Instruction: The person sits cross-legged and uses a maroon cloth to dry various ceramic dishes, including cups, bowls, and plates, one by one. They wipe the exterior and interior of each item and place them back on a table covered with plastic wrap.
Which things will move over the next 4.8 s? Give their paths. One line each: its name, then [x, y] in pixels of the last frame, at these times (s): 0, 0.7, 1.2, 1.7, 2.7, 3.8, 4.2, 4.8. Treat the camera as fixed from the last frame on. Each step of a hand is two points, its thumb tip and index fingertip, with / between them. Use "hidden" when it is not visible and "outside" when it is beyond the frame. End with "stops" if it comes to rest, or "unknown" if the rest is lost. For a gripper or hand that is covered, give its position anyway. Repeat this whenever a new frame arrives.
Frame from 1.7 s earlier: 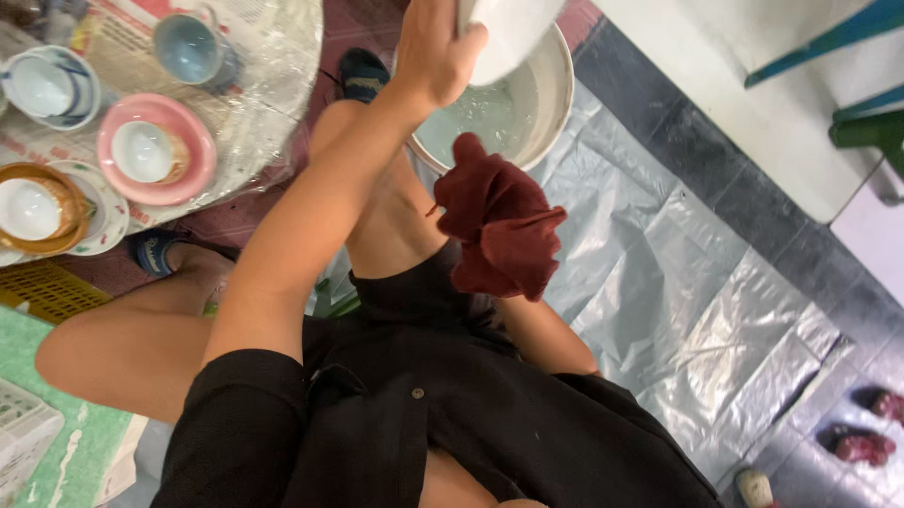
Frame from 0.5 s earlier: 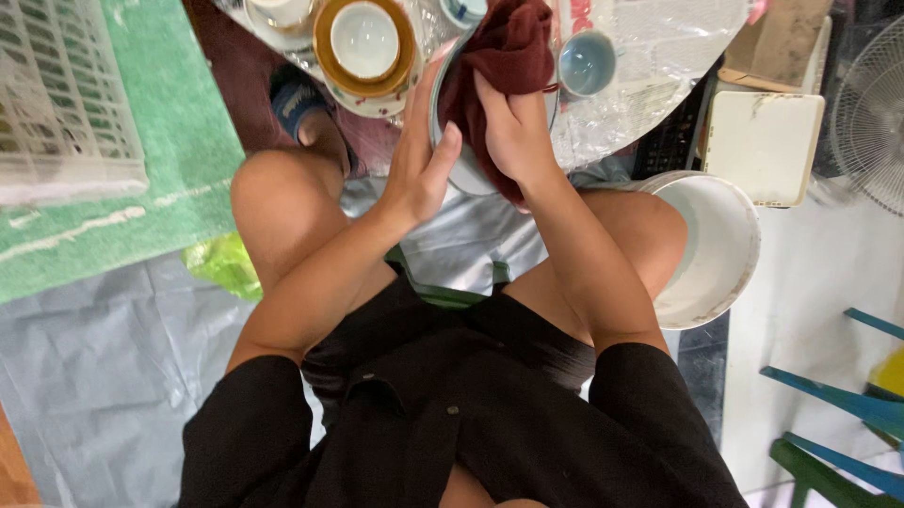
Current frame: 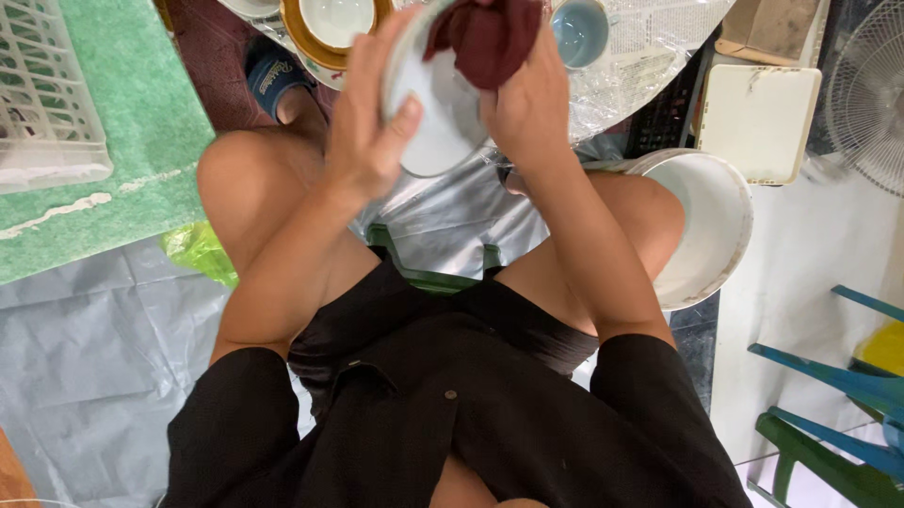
maroon cloth: [490, 38] [518, 54] [469, 99] [580, 105] [442, 154] [466, 195] [471, 123] [560, 122]
large white ceramic bowl: [441, 96] [462, 112] [434, 90] [439, 85] [333, 118] [381, 143] [411, 152] [422, 80]
left hand: [415, 105]/[403, 15] [432, 135]/[426, 35] [336, 93]/[355, 29] [379, 73]/[375, 54] [370, 87]/[368, 76] [409, 88]/[404, 80] [381, 70]/[372, 62] [381, 75]/[365, 36]
right hand: [469, 77]/[471, 34] [484, 72]/[501, 22] [510, 158]/[513, 103] [502, 137]/[532, 97] [406, 209]/[390, 143] [450, 160]/[435, 122] [470, 213]/[448, 124] [531, 103]/[569, 66]

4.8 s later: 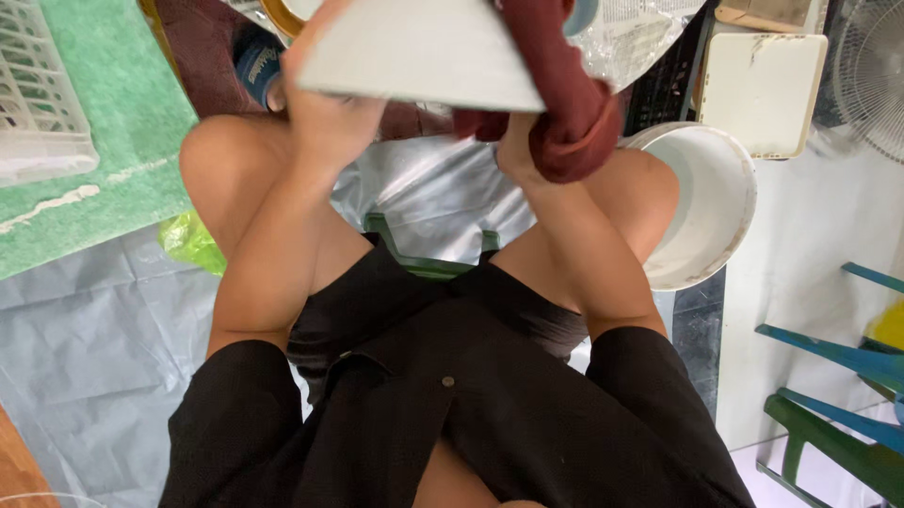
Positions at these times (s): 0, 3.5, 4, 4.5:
maroon cloth: [565, 99] [768, 4] [639, 36] [805, 266]
large white ceramic bowl: [421, 54] outside stops
right hand: [534, 79]/[574, 40] [857, 30]/outside [725, 5]/[697, 0] [791, 233]/[802, 227]

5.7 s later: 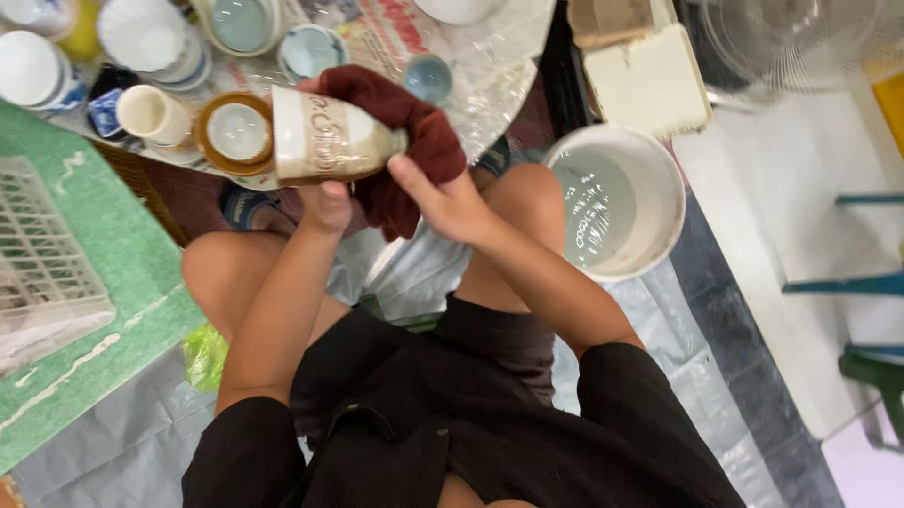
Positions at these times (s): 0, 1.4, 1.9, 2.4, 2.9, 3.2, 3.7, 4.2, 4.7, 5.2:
maroon cloth: [407, 141] [375, 219] [355, 210] [334, 203] [338, 204] [362, 217] [374, 214] [353, 184] [341, 188] [423, 156]
tall brown and cream ceramic cup: [333, 137] [314, 199] [301, 186] [286, 170] [250, 161] [267, 164] [302, 184] [284, 155] [219, 161] [292, 168]
left hand: [333, 186]/[312, 107] [310, 253]/[291, 155] [312, 213]/[296, 145] [280, 191]/[295, 136] [201, 168]/[272, 131] [229, 181]/[281, 129] [308, 215]/[307, 152] [320, 187]/[284, 123] [160, 172]/[236, 120] [323, 168]/[263, 123]
right hand: [395, 156]/[389, 120] [378, 258]/[330, 202] [330, 245]/[312, 187] [311, 227]/[308, 163] [300, 192]/[286, 147] [318, 237]/[305, 198] [327, 246]/[308, 195] [284, 204]/[280, 140] [303, 194]/[289, 164] [356, 183]/[350, 163]

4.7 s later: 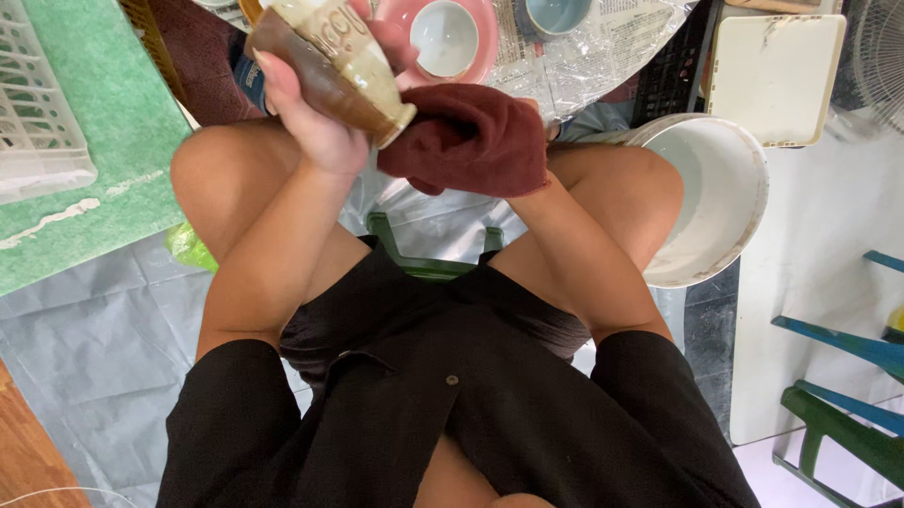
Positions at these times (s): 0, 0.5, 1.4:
maroon cloth: [466, 140] [564, 124] [458, 187]
tall brown and cream ceramic cup: [331, 63] [429, 105] [427, 158]
left hand: [264, 64]/[357, 9] [457, 111]/[423, 39] [426, 199]/[452, 124]
right hand: [416, 133]/[414, 92] [471, 132]/[469, 103] [446, 181]/[450, 181]

